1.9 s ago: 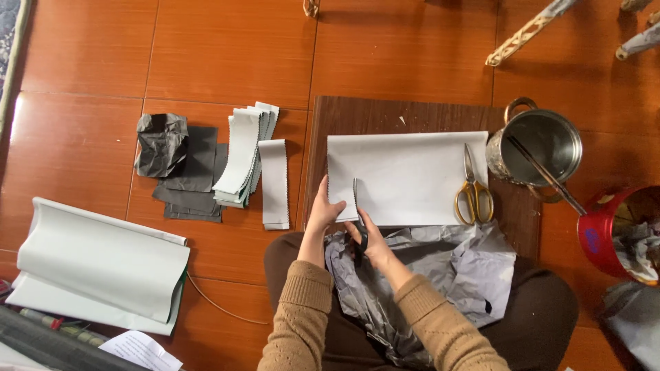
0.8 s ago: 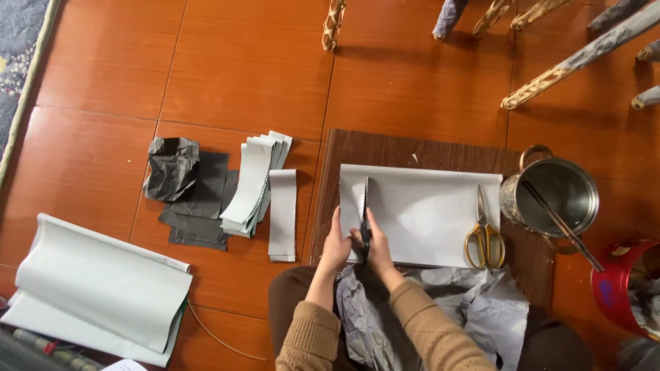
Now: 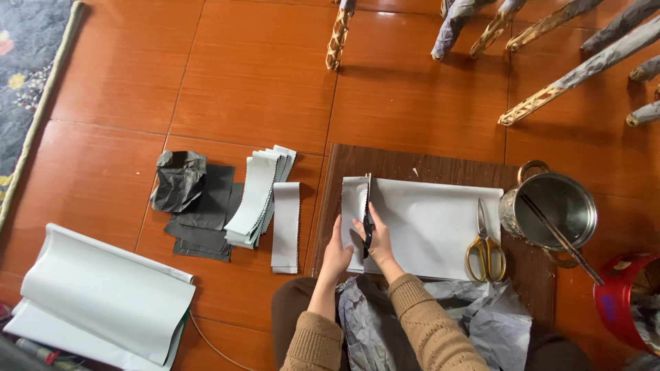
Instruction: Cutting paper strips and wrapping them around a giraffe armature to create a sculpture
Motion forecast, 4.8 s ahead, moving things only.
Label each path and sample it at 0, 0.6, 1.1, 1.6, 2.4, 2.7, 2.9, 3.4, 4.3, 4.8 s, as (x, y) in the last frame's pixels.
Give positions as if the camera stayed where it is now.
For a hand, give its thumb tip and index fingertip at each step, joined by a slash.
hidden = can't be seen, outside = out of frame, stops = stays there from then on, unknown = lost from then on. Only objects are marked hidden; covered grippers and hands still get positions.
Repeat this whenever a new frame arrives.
black-handled pinking shears: (368, 217) (390, 271) (400, 323) (399, 311) (388, 284) (390, 263) (388, 262) (384, 248) (393, 218) (397, 231)
grey zigzag-edged paper strip: (354, 220) (285, 229) stops
grey zigzag-edged paper strip: hidden hidden hidden hidden hidden hidden hidden hidden (378, 219) (320, 204)
left hand: (354, 248)/(341, 213) (283, 254)/(271, 224) (363, 247)/(352, 241) (383, 268)/(367, 256) (378, 255)/(356, 226) (376, 253)/(357, 220) (376, 253)/(357, 220) (377, 251)/(361, 217) (381, 249)/(365, 212) (324, 237)/(308, 202)
right hand: (350, 221)/(366, 202) (382, 283)/(388, 251) (397, 325)/(398, 308) (382, 315)/(388, 289) (369, 286)/(382, 265) (375, 270)/(384, 251) (372, 266)/(384, 246) (370, 250)/(386, 232) (378, 218)/(393, 202) (385, 237)/(394, 214)

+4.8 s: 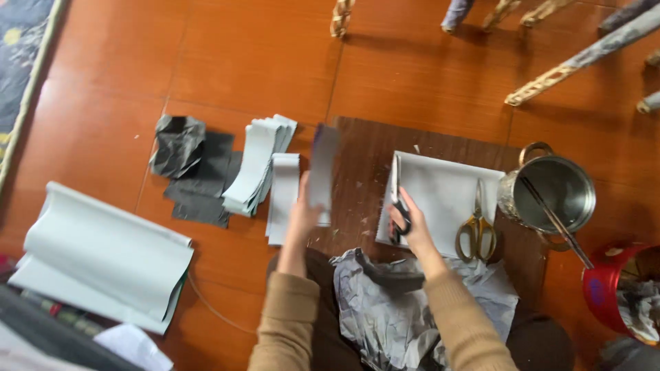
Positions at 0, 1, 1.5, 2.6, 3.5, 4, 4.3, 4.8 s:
black-handled pinking shears: (398, 204) (412, 292) (407, 268) (403, 239) (407, 215) (415, 197) (410, 196) (421, 239)
grey zigzag-edged paper strip: (322, 173) (281, 198) (281, 198) (281, 198) (281, 198) (281, 198) (281, 198) hidden
grey zigzag-edged paper strip: hidden hidden hidden hidden hidden hidden (398, 191) (283, 186)
left hand: (325, 206)/(310, 170) (388, 227)/(377, 222) (396, 236)/(382, 223) (394, 222)/(378, 187) (395, 223)/(383, 185) (395, 223)/(383, 185) (396, 223)/(384, 185) (289, 212)/(272, 178)
right hand: (385, 209)/(396, 187) (410, 297)/(411, 279) (398, 275)/(404, 256) (388, 247)/(402, 226) (398, 217)/(408, 202) (404, 201)/(414, 189) (394, 198)/(411, 182) (410, 246)/(421, 220)

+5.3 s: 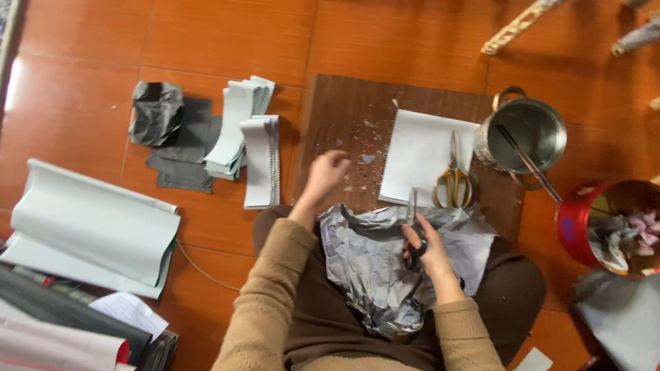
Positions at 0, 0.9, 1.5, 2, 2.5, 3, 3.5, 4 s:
black-handled pinking shears: (414, 227) (421, 213) (380, 223) (369, 216) (371, 212) (370, 197) (371, 184) (376, 168)
folded light grey paper sheet: (428, 159) (411, 159) (379, 143) (380, 148) (386, 160) (382, 162) (384, 164) (388, 164)
left hand: (347, 162)/(343, 154) (380, 188)/(371, 167) (360, 176)/(344, 157) (361, 182)/(340, 156) (361, 189)/(343, 160) (358, 182)/(343, 151) (358, 182)/(345, 151) (361, 181)/(348, 149)
right hand: (404, 227)/(414, 215) (412, 213)/(423, 203) (371, 233)/(380, 211) (354, 223)/(369, 200) (354, 211)/(369, 193) (353, 198)/(368, 184) (352, 183)/(372, 166) (361, 169)/(379, 153)

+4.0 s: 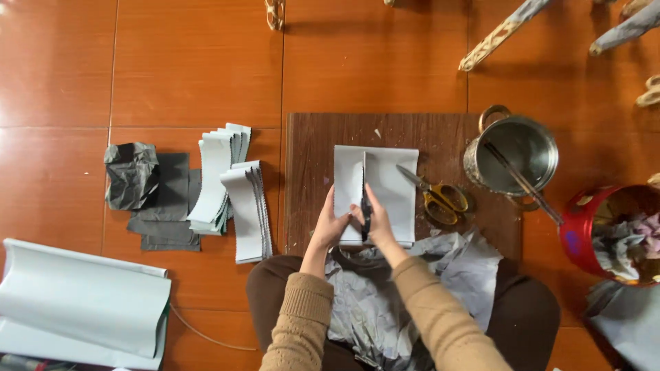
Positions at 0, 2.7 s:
black-handled pinking shears: (365, 199) (401, 253)
folded light grey paper sheet: (377, 194) outside
left hand: (351, 214)/(335, 182) outside
right hand: (350, 203)/(366, 182) (388, 266)/(396, 239)

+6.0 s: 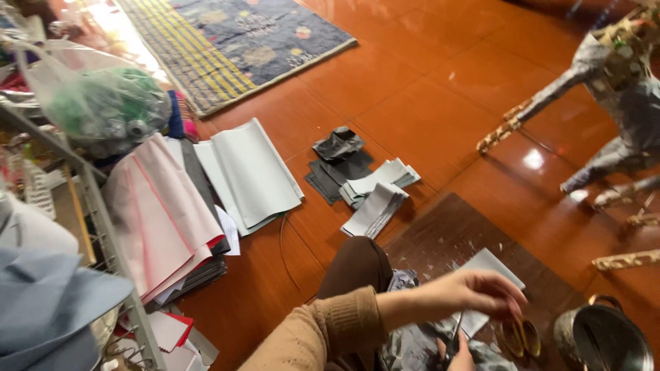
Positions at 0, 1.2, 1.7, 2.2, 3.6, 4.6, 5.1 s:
black-handled pinking shears: (454, 338) (445, 354) (452, 348) (460, 340) (452, 312) (451, 308) (458, 299)
folded light grey paper sheet: (485, 278) (474, 301) (478, 293) (457, 262) (470, 266) (465, 276) (471, 279)
left hand: (505, 306)/(522, 301) (444, 294)/(436, 287) (464, 300)/(450, 291) (440, 269)/(436, 264) (449, 282)/(441, 250) (444, 289)/(440, 259) (448, 291)/(446, 261)
right hand: (438, 341)/(456, 327) (425, 355)/(450, 346) unknown

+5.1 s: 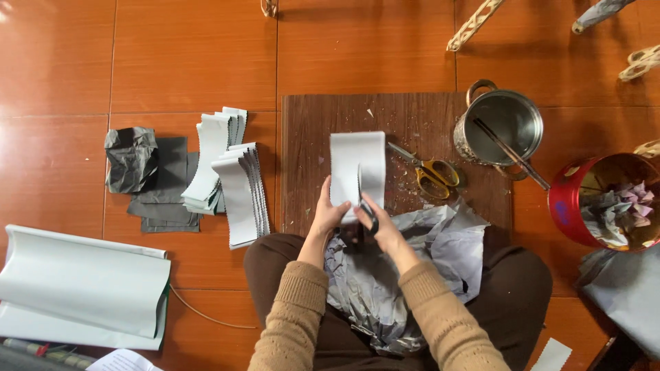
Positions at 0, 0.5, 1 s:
black-handled pinking shears: (362, 205) (363, 195) (363, 183)
right hand: (355, 208)/(361, 194) (350, 197)/(362, 182) (351, 183)/(363, 167)

